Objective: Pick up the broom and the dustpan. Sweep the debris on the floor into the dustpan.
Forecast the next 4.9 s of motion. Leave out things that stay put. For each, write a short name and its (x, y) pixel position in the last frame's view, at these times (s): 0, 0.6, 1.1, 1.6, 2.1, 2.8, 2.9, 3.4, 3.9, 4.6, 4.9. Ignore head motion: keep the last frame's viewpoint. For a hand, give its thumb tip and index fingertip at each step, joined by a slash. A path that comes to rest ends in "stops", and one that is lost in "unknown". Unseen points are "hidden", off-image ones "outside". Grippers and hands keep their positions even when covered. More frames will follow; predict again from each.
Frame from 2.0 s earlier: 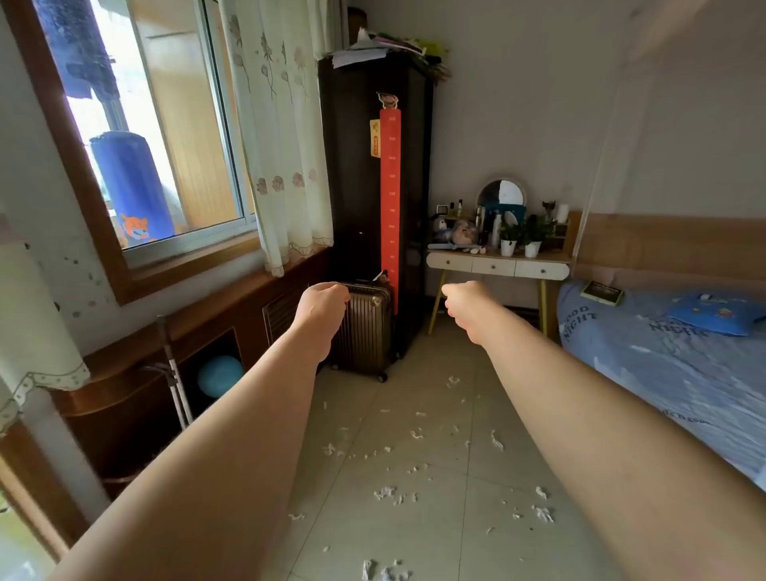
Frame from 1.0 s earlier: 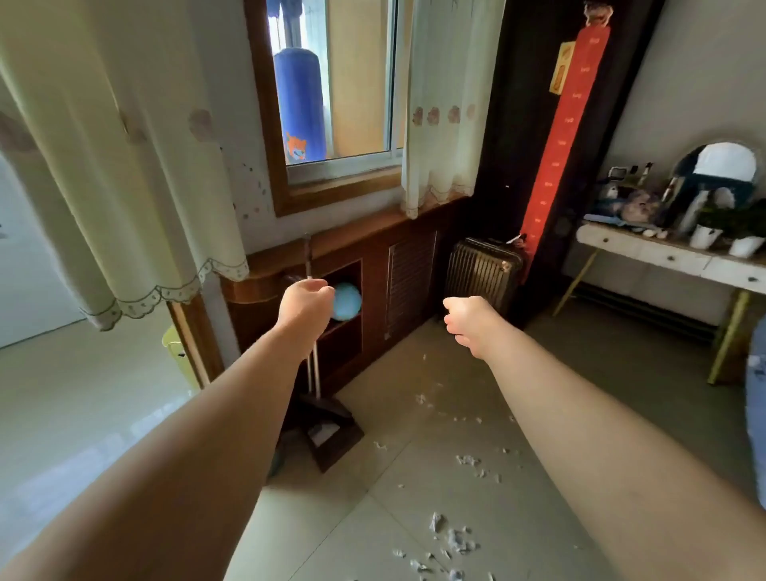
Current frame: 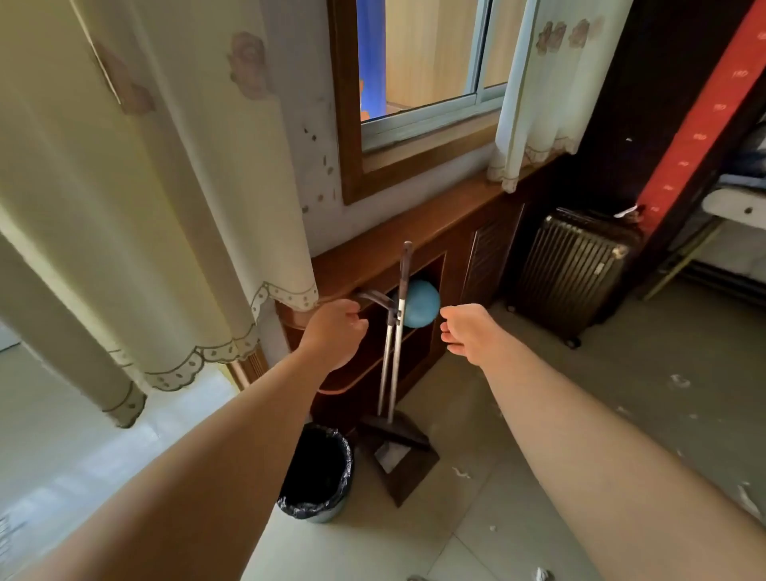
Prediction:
broom with metal handle: (396, 353) (395, 351) (406, 360) (430, 374) (467, 383) (459, 370) (460, 367) (495, 382) (536, 490) (543, 579) outside
long-handled mauve dustpan: (396, 455) (405, 377) (402, 379) (422, 392) (448, 397) (451, 400) (447, 403) (412, 473) outside outside outside
left hand: (362, 321)/(357, 314) (380, 299)/(377, 288) (395, 304)/(389, 301) (425, 314)/(414, 313) (420, 329)/(408, 329) (437, 322)/(432, 326) (434, 322)/(428, 326) (415, 357)/(401, 362) (424, 419)/(410, 420) (505, 543)/(456, 559) outside
right hand: (443, 313)/(442, 319) (402, 265)/(399, 259) (410, 265)/(415, 255) (455, 249)/(459, 252) (489, 263)/(486, 263) (500, 260)/(504, 273) (505, 263)/(505, 274) (555, 273)/(529, 299) (575, 454)/(578, 458) outside outside

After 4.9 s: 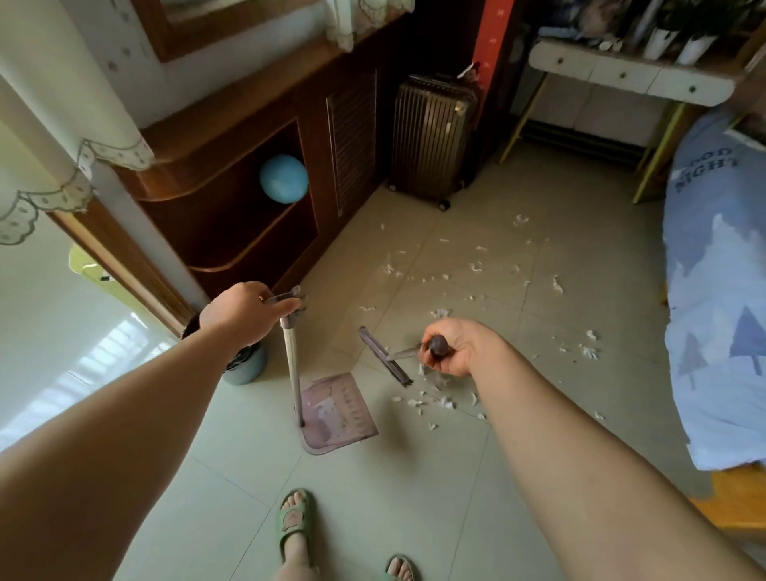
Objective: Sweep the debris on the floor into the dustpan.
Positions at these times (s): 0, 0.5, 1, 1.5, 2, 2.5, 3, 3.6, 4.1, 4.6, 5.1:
broom with metal handle: (403, 353) (397, 388) (288, 386) (278, 397) (364, 419) (353, 449) (470, 443) (569, 409) (571, 434) (532, 446) (528, 445)
long-handled mauve dustpan: (332, 413) (314, 480) (233, 487) (197, 461) (213, 500) (232, 519) (358, 508) (461, 491) (463, 460) (453, 462) (450, 473)
pile of white paper scraps: (431, 389) (431, 389) (431, 389) (431, 389) (431, 389) (431, 389) (431, 389) (431, 389) (431, 389) (487, 417) (453, 473)
left hand: (300, 296)/(273, 315) (285, 349)/(261, 374) (205, 346)/(182, 370) (193, 350)/(171, 369) (217, 362)/(190, 378) (256, 371)/(227, 383) (356, 375)/(331, 400) (437, 373)/(423, 391) (439, 374)/(430, 392) (423, 375)/(419, 389) (409, 381)/(409, 396)
right hand: (424, 348)/(423, 347) (415, 385)/(414, 381) (326, 392)/(312, 390) (313, 406)/(300, 408) (409, 434)/(399, 433) (412, 457)/(403, 464) (515, 454)/(516, 457) (614, 437)/(616, 440) (604, 459)/(598, 456) (575, 454)/(578, 458) (581, 432)/(588, 433)

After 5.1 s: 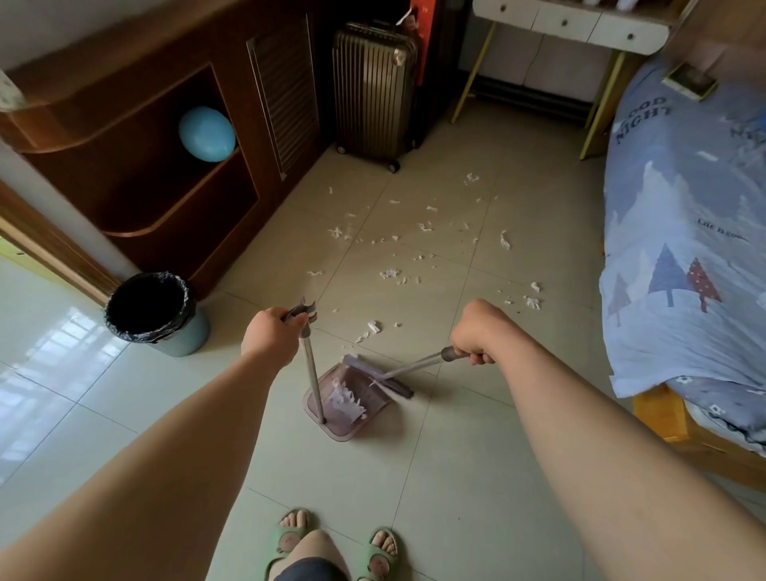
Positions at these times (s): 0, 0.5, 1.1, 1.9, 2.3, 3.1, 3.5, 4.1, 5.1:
broom with metal handle: (413, 365) (410, 308) (355, 311) (335, 263) (344, 228) (350, 239) (336, 222) (251, 205) (274, 195)
long-handled mauve dustpan: (342, 401) (302, 371) (291, 328) (266, 307) (273, 299) (296, 294) (278, 282) (211, 248) (202, 239)
pile of white paper scraps: (346, 401) (307, 372) (294, 329) (271, 308) (278, 301) (304, 292) (284, 287) (215, 253) (203, 243)
left hand: (300, 315)/(301, 330) (272, 284)/(277, 302) (262, 263)/(262, 277) (238, 245)/(239, 256) (230, 236)/(234, 248) (245, 222)/(250, 233) (209, 213)/(213, 228) (154, 184)/(157, 195) (151, 172)/(147, 187)
right hand: (464, 349)/(467, 348) (440, 316)/(438, 312) (400, 304)/(403, 300) (396, 229)/(396, 221) (380, 215)/(385, 208) (379, 212)/(399, 194) (375, 191)/(375, 191) (285, 207)/(284, 201) (317, 193)/(312, 191)

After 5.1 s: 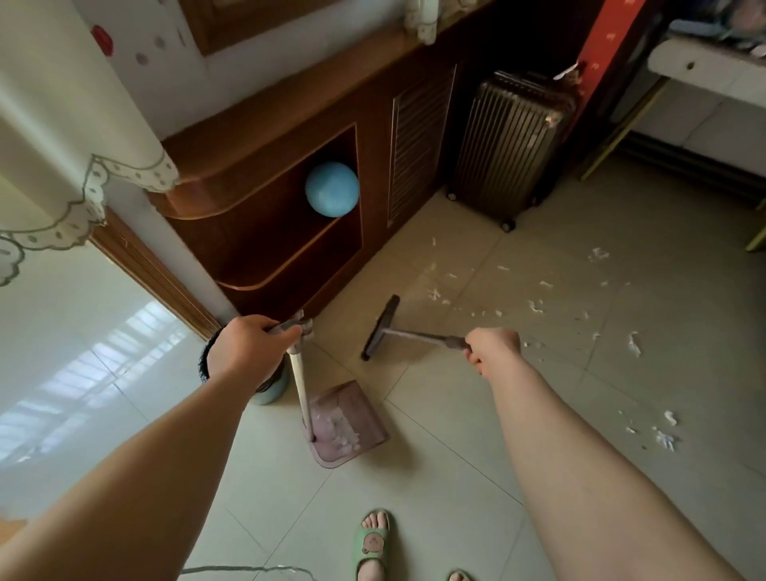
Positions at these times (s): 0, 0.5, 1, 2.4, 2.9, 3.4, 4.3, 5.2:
broom with metal handle: (419, 337) (383, 411) (490, 461) (476, 306) (566, 322) (668, 371) outside outside
long-handled mauve dustpan: (340, 424) (323, 506) outside (409, 335) (460, 334) (554, 378) (740, 531) outside
pile of white paper scraps: (340, 431) (328, 519) outside (409, 342) (454, 340) (550, 385) (740, 544) outside
left hand: (297, 324)/(289, 341) (275, 372)/(257, 397) (328, 419)/(303, 460) (411, 248)/(392, 260) (487, 250)/(459, 260) (587, 282)/(563, 295) outside/(758, 422) outside
right hand: (473, 346)/(470, 345) (440, 405)/(436, 408) (569, 445)/(576, 451) (526, 320)/(533, 327) (624, 337)/(634, 347) (765, 393)/outside outside outside

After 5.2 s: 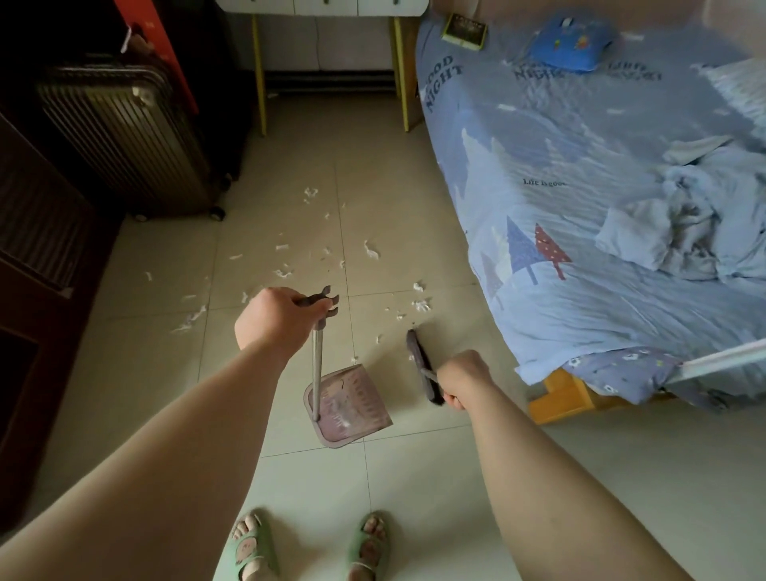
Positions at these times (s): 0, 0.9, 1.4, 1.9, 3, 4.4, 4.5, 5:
broom with metal handle: (431, 375) (381, 400) (303, 346) (412, 303) (387, 315) (395, 333) (408, 324) (417, 271)
long-handled mauve dustpan: (343, 406) (233, 428) (183, 399) (256, 347) (256, 378) (234, 407) (249, 391) (303, 323)
pile of white paper scraps: (342, 418) (234, 438) (182, 411) (255, 356) (256, 387) (233, 415) (249, 400) (304, 331)
left hand: (324, 299)/(316, 321) (219, 305)/(203, 330) (184, 283)/(172, 305) (228, 255)/(220, 273) (219, 272)/(211, 293) (211, 294)/(198, 320) (225, 284)/(213, 309) (257, 245)/(250, 264)
right hand: (452, 381)/(445, 379) (400, 385)/(395, 383) (350, 352)/(338, 352) (434, 311)/(429, 311) (428, 322)/(428, 321) (420, 337)/(419, 338) (430, 328)/(429, 329) (429, 276)/(428, 274)

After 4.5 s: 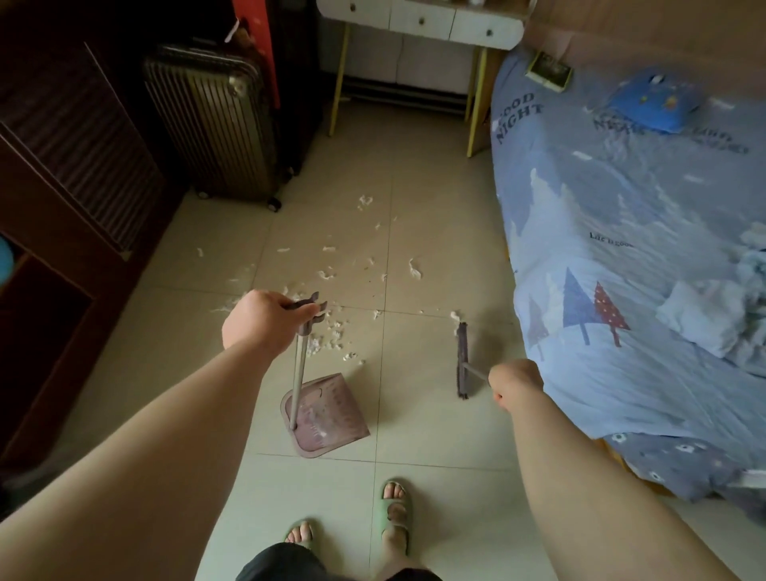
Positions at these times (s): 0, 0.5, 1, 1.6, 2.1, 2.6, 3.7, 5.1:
broom with metal handle: (474, 371) (485, 315) (430, 316) (407, 298) (384, 304) (395, 330) (393, 373) (277, 407)
long-handled mauve dustpan: (322, 414) (380, 353) (362, 363) (333, 375) (333, 364) (339, 383) (326, 426) (179, 482)
pile of white paper scraps: (321, 424) (380, 362) (365, 370) (339, 381) (339, 370) (350, 388) (336, 434) (192, 488)
left hand: (316, 302)/(301, 325) (349, 267)/(338, 283) (316, 280)/(316, 303) (276, 303)/(281, 323) (265, 297)/(270, 316) (283, 304)/(286, 325) (270, 350)/(268, 368) (137, 381)/(136, 405)
right hand: (497, 381)/(496, 381) (497, 322)/(496, 320) (461, 326)/(460, 326) (444, 295)/(444, 293) (428, 305)/(425, 309) (455, 293)/(451, 295) (448, 332)/(465, 332) (375, 355)/(364, 358)

